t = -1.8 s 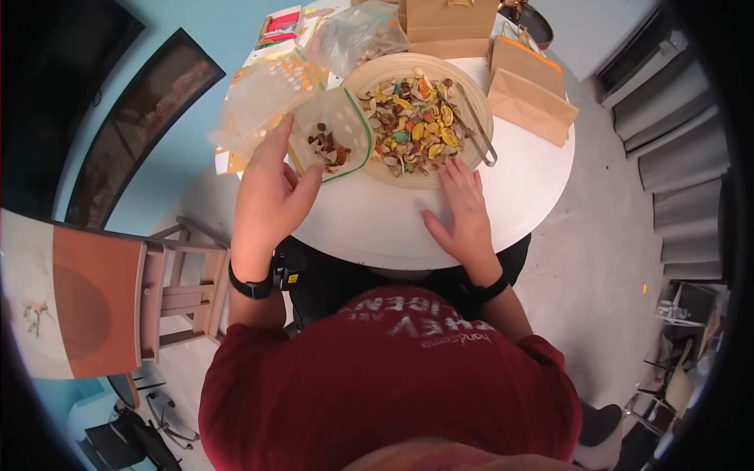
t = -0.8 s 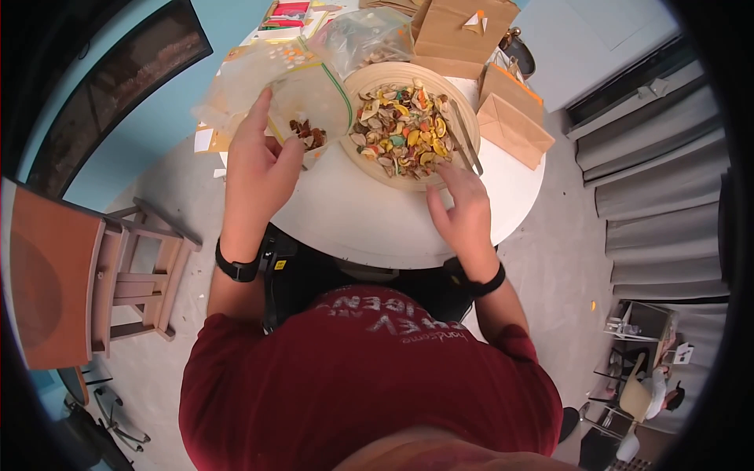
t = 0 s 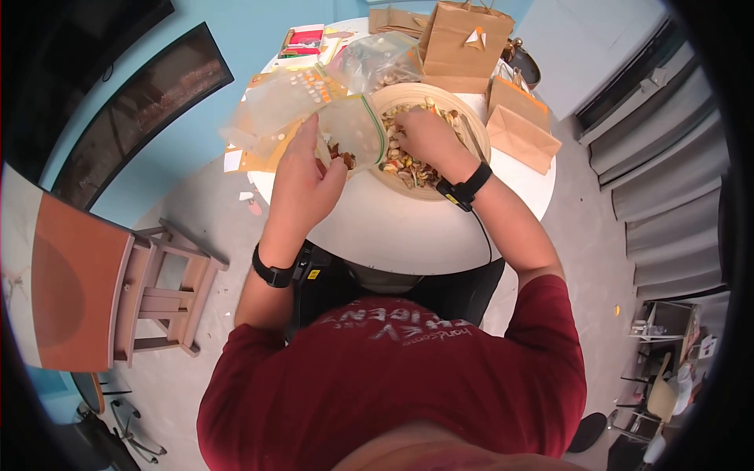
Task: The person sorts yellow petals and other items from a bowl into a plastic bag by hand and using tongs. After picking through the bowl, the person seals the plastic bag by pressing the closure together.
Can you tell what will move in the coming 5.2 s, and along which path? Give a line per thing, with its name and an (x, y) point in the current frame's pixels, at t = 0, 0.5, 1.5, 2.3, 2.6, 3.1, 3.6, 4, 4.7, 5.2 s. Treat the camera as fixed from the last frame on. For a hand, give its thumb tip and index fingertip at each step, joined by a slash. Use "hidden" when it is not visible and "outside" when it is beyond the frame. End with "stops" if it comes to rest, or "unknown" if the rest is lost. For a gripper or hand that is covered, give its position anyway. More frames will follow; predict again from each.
clear zip bag with green seal: (349, 135) (357, 137) (360, 132) (358, 137) (359, 138) (373, 143) stops
left hand: (332, 160)/(314, 113) (346, 160)/(328, 112) (352, 153)/(330, 111) (353, 155)/(328, 114) (354, 157)/(331, 118) (371, 170)/(352, 127) (373, 188)/(362, 139) (372, 193)/(366, 148) stops
right hand: (404, 138)/(398, 126) (411, 131)/(411, 127) (416, 117)/(411, 111) (428, 162)/(418, 155) (428, 158)/(419, 156) (423, 160)/(422, 156) (424, 162)/(421, 156) (438, 151)/(431, 143) (422, 165)/(418, 158) (423, 133)/(424, 123)

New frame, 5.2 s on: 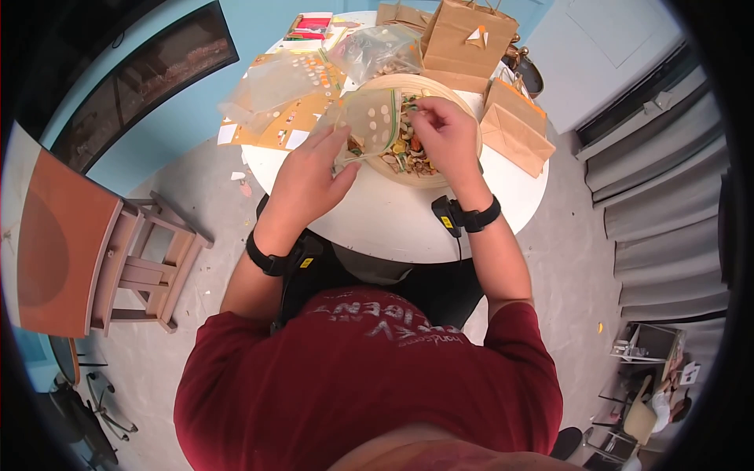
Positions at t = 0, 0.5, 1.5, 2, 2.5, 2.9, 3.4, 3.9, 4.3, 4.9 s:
clear zip bag with green seal: (363, 127) (355, 118) (354, 111) (357, 116) (362, 119) (363, 128) (358, 134) (358, 134) (354, 136) (350, 138)
yellow dried petal: hidden hidden hidden hidden hidden hidden (425, 149) (391, 115) (384, 138) hidden
left hand: (352, 164)/(349, 126) (342, 153)/(336, 146) (341, 146)/(332, 142) (352, 153)/(345, 141) (352, 163)/(350, 145) (381, 191)/(381, 171) (391, 204)/(390, 189) (386, 201)/(385, 186) (383, 196)/(381, 181) (381, 191)/(386, 176)
right hand: (412, 116)/(414, 108) (394, 114)/(394, 107) (398, 131)/(403, 129) (390, 110)/(393, 101) (446, 158)/(436, 154) (432, 162)/(423, 151) (428, 149)/(431, 145) (402, 124)/(403, 113) (402, 124)/(401, 110) (379, 141)/(381, 138)

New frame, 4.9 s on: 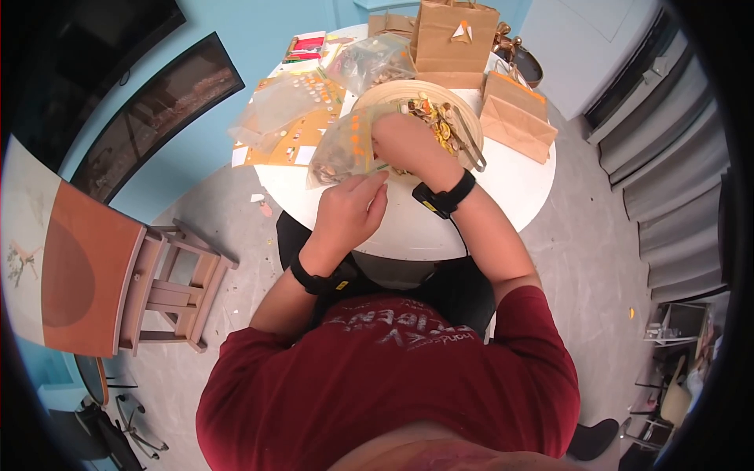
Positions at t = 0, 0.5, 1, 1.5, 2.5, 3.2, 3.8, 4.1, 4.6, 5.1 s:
clear zip bag with green seal: (349, 145) (351, 148) (361, 145) (350, 131) (354, 138) (380, 125) (342, 93) (361, 101) (387, 97) (387, 97)
yellow dried petal: hidden hidden (400, 116) (422, 114) hidden hidden hidden hidden hidden hidden
left hand: (382, 190)/(385, 175) (381, 198)/(383, 183) (385, 194)/(385, 173) (367, 177)/(356, 139) (374, 188)/(367, 156) (377, 128)/(371, 109) (320, 87)/(318, 74) (354, 97)/(346, 80) (389, 147)/(384, 142) (393, 142)/(389, 131)
right hand: (379, 145)/(381, 143) (360, 148)/(358, 134) (403, 122)/(405, 118) (425, 122)/(425, 119) (457, 115)/(462, 118) (482, 131)/(484, 122) (472, 132)/(475, 124) (468, 127)/(472, 126) (610, 169)/(583, 186) (621, 193)/(593, 208)

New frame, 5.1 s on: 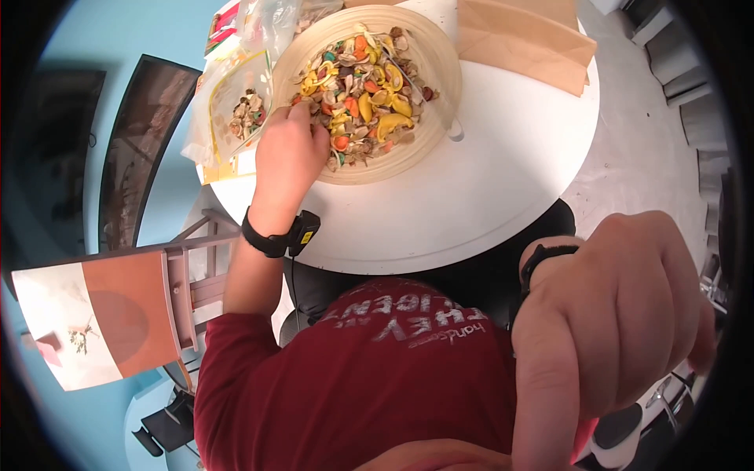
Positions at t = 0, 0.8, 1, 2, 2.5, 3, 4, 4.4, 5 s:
left hand: (315, 125)/(307, 111) (322, 124)/(318, 105) (322, 125)/(318, 107) (239, 111)/(233, 86) (309, 128)/(305, 112) (273, 118)/(259, 98) (303, 126)/(299, 122) (307, 121)/(301, 112) (315, 121)/(308, 113)
right hand: (676, 393)/(613, 369) (670, 400)/(614, 380) (665, 400)/(610, 380) (557, 154)/(519, 209) (428, 100)/(467, 117) (433, 91)/(472, 108) (443, 86)/(478, 105) (447, 77)/(480, 99) (439, 77)/(479, 102)

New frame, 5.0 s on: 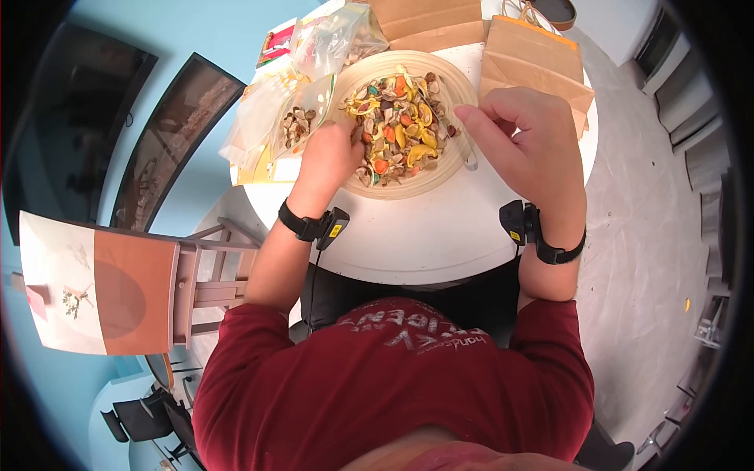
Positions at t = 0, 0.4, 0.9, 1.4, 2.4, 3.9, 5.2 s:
left hand: (356, 142)/(351, 135) (355, 142)/(354, 134) (356, 134)/(351, 123) (299, 117)/(297, 109) (304, 121)/(304, 119) (364, 169)/(360, 158) (368, 155)/(366, 142)

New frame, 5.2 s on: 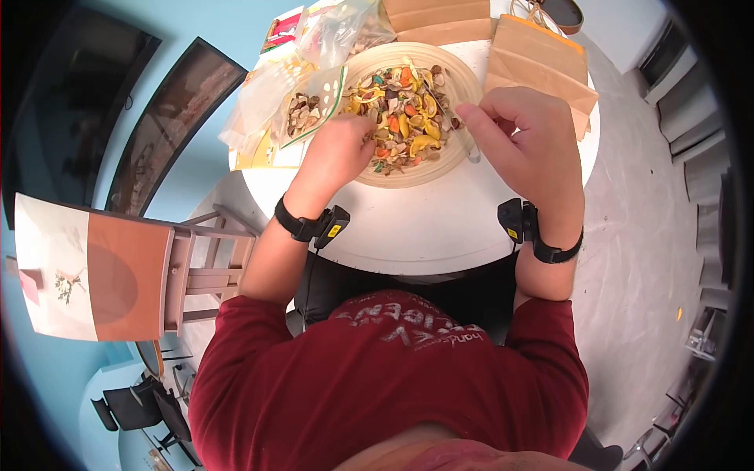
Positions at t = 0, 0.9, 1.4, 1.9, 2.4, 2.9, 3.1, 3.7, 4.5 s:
left hand: (371, 143)/(370, 129) (358, 142)/(362, 134) (346, 127)/(347, 120) (367, 146)/(360, 137) (358, 134)/(357, 126) (382, 119)/(381, 102) (394, 112)/(391, 98) (395, 110)/(394, 93) (322, 107)/(321, 104)

